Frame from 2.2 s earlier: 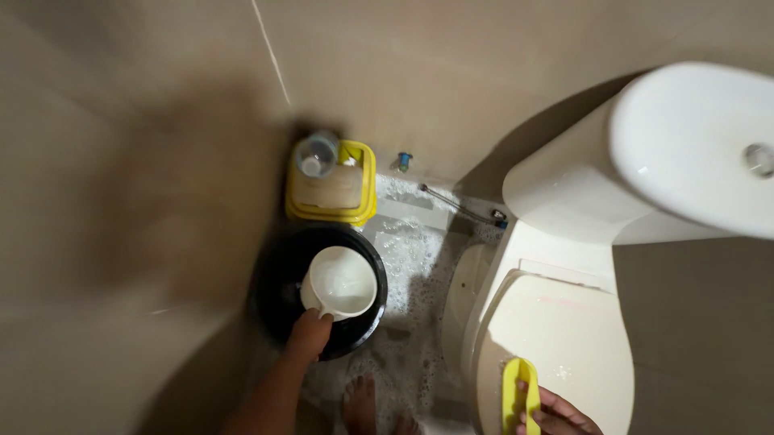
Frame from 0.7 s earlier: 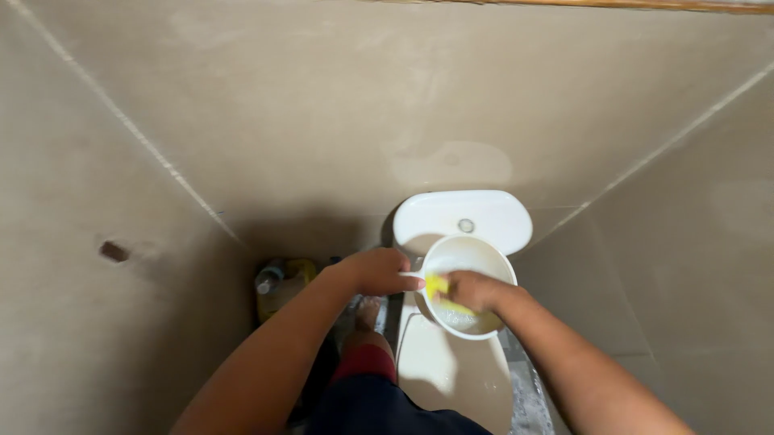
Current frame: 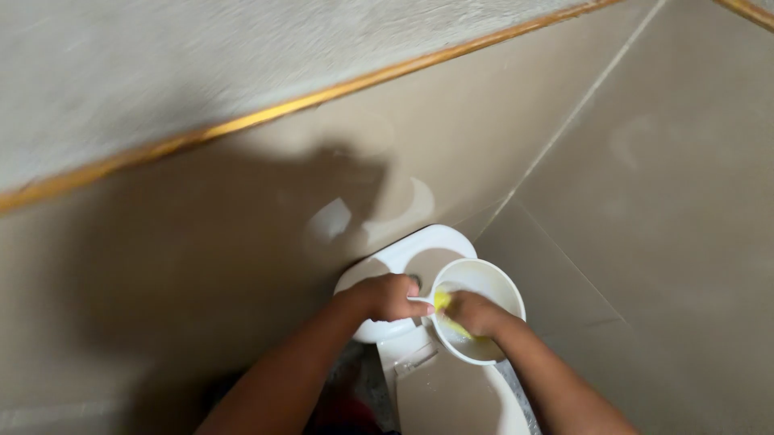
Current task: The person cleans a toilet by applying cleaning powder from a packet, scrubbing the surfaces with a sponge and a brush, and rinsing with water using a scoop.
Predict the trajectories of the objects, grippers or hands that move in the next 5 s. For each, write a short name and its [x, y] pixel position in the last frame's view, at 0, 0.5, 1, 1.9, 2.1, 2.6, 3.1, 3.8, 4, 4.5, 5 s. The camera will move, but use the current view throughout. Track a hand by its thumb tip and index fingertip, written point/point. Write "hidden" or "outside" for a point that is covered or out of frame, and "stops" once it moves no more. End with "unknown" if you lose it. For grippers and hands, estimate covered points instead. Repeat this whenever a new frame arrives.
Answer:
white plastic water scoop: [478, 309] [474, 262] [490, 225] [493, 232] [493, 231] [489, 233] [490, 236] [487, 222] [487, 224] [495, 218] [516, 322]
yellow scrub brush: [449, 309] [489, 251] [376, 309] [406, 310] [370, 312] [373, 323] [386, 315] [401, 304] [436, 283] [407, 286] [433, 399]
left hand: [430, 311]/[403, 309] [439, 265]/[423, 257] [456, 244]/[442, 244] [455, 247]/[438, 252] [456, 246]/[440, 249] [453, 246]/[434, 252] [451, 248]/[434, 253] [449, 238]/[431, 246] [448, 237]/[430, 248] [459, 232]/[438, 242] [476, 304]/[450, 299]
right hand: [440, 314]/[441, 305] [483, 260]/[485, 267] [360, 316]/[367, 309] [402, 320]/[408, 316] [365, 322]/[368, 304] [366, 337]/[367, 315] [365, 329]/[356, 310] [400, 305]/[407, 300] [426, 292]/[431, 290] [399, 287]/[407, 287] [447, 379]/[446, 385]

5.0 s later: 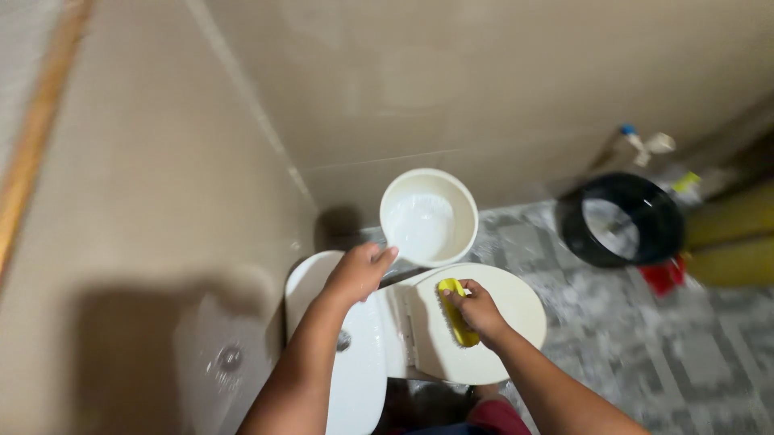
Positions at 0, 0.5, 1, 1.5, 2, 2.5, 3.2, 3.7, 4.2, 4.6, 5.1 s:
white plastic water scoop: [428, 217] [508, 301] [565, 325] [574, 330] [573, 333] [543, 306] [539, 286] [513, 265] [520, 279] [497, 297] [472, 314]
yellow scrub brush: [457, 312] [534, 376] [643, 422] outside outside [633, 426] [612, 402] [612, 405] [626, 362] [633, 342] [465, 337]
left hand: [397, 249]/[380, 270] [484, 310]/[459, 300] [545, 333]/[521, 314] [551, 336]/[523, 326] [547, 334]/[517, 323] [517, 314]/[492, 311] [514, 301]/[485, 298] [498, 289]/[474, 292] [527, 323]/[500, 331] [517, 362]/[494, 360] [463, 370]/[446, 363]
right hand: [446, 291]/[449, 291] [558, 360]/[550, 355] [681, 419]/[669, 407] outside/[674, 429] outside/[670, 434] [672, 422]/[659, 409] [647, 397]/[637, 385] [647, 400]/[637, 392] [640, 350]/[635, 347] [638, 331]/[631, 326] [470, 338]/[465, 325]

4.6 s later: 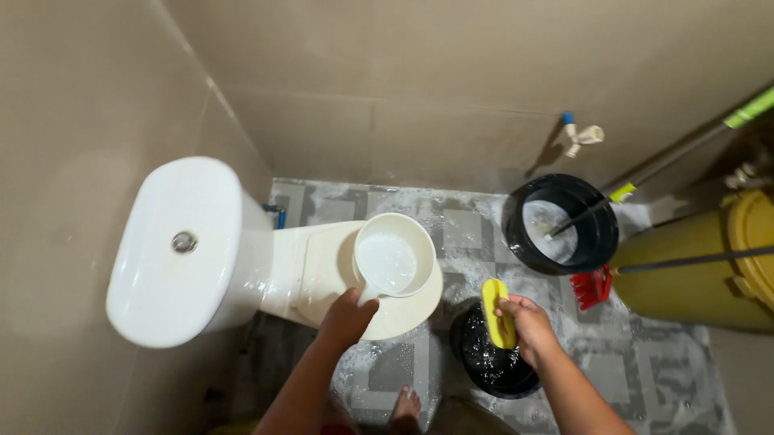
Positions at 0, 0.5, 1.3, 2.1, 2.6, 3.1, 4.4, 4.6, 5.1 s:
white plastic water scoop: [394, 255] [379, 267] [362, 242] [357, 272] [257, 127] [164, 135] [174, 154] stops
yellow scrub brush: [497, 313] [353, 284] [341, 278] [325, 267] [314, 260] [317, 276] [324, 236] [332, 232] [312, 275]
left hand: [375, 304]/[362, 302] [332, 307]/[324, 301] [322, 295]/[310, 284] [286, 345]/[288, 316] [188, 260]/[187, 245] [129, 258]/[113, 244] [309, 265]/[306, 256] [299, 262]/[302, 253] [294, 238]/[308, 234]
right hand: [503, 304]/[501, 299] [356, 285]/[356, 273] [335, 285]/[338, 277] [347, 257]/[347, 251] [318, 275]/[323, 255] [318, 291]/[318, 267] [321, 250]/[332, 232] [329, 245]/[340, 227] [315, 287]/[320, 270]

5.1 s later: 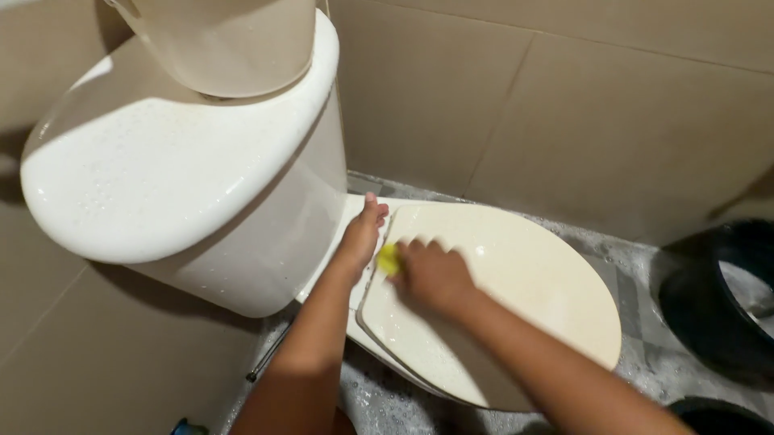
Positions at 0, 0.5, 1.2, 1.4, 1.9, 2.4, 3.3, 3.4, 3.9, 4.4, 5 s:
yellow scrub brush: [391, 260] [417, 309] [571, 264] [478, 281] [576, 266] [553, 244] [505, 326] [593, 287] [603, 330] [578, 248] [524, 233]
left hand: [370, 197]/[386, 208] [393, 238]/[391, 220] [420, 266]/[392, 219] [424, 269]/[394, 222] [422, 265]/[391, 218] [421, 266]/[394, 222] [416, 270]/[391, 245] [415, 267]/[390, 252] [416, 264]/[391, 249] [413, 261]/[390, 237] [393, 248]/[390, 222]
right hand: [392, 282]/[404, 256] [426, 334]/[438, 302] [556, 281]/[583, 272] [489, 295]/[503, 274] [562, 283]/[584, 276] [541, 256]/[565, 244] [506, 348]/[520, 318] [579, 303]/[603, 295] [582, 339]/[616, 325] [559, 258]/[589, 246] [509, 246]/[540, 219]

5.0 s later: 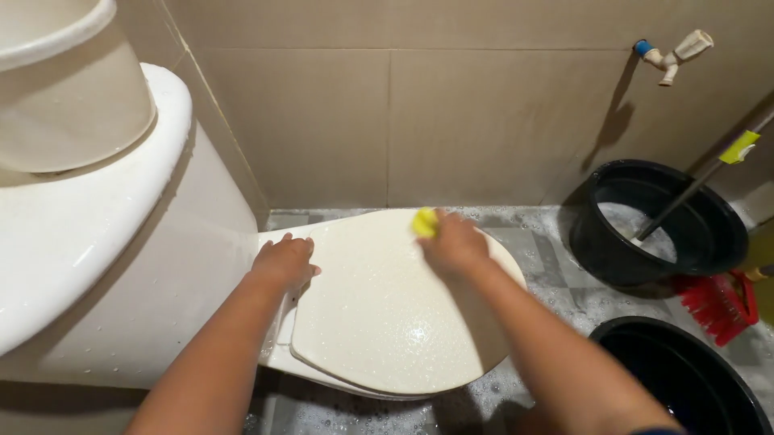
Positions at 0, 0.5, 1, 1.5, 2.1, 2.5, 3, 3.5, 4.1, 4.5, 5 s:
yellow scrub brush: [426, 224] [421, 234] [365, 259] [371, 211] [298, 224] [308, 238] [304, 230] [306, 212] [304, 208] [299, 243] [274, 293]
left hand: [317, 271]/[310, 247] [317, 271]/[311, 240] [320, 275]/[314, 243] [309, 244]/[316, 259] [292, 224]/[285, 219] [299, 234]/[296, 230] [299, 225]/[295, 219] [303, 212]/[299, 207] [298, 207]/[297, 204] [294, 241]/[287, 241] [272, 293]/[266, 299]
right hand: [415, 239]/[437, 207] [421, 252]/[438, 231] [378, 274]/[389, 255] [368, 225]/[377, 197] [376, 304]/[382, 256] [385, 306]/[392, 262] [375, 302]/[377, 253] stops

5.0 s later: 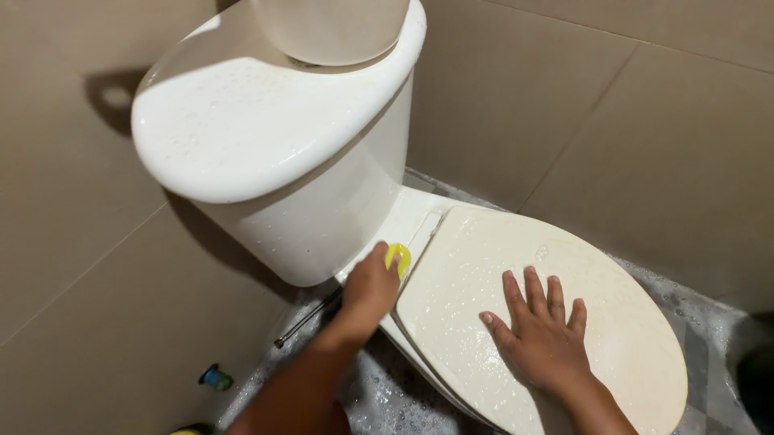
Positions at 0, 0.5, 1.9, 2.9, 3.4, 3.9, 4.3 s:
yellow scrub brush: [397, 261] [372, 318] [397, 211] [414, 228] [407, 238] [455, 197] [381, 279]
left hand: [396, 261]/[387, 262] [369, 294]/[365, 298] [433, 192]/[435, 184] [406, 232]/[405, 225] [394, 239]/[396, 233] [450, 198]/[449, 191] [393, 261]/[379, 254]

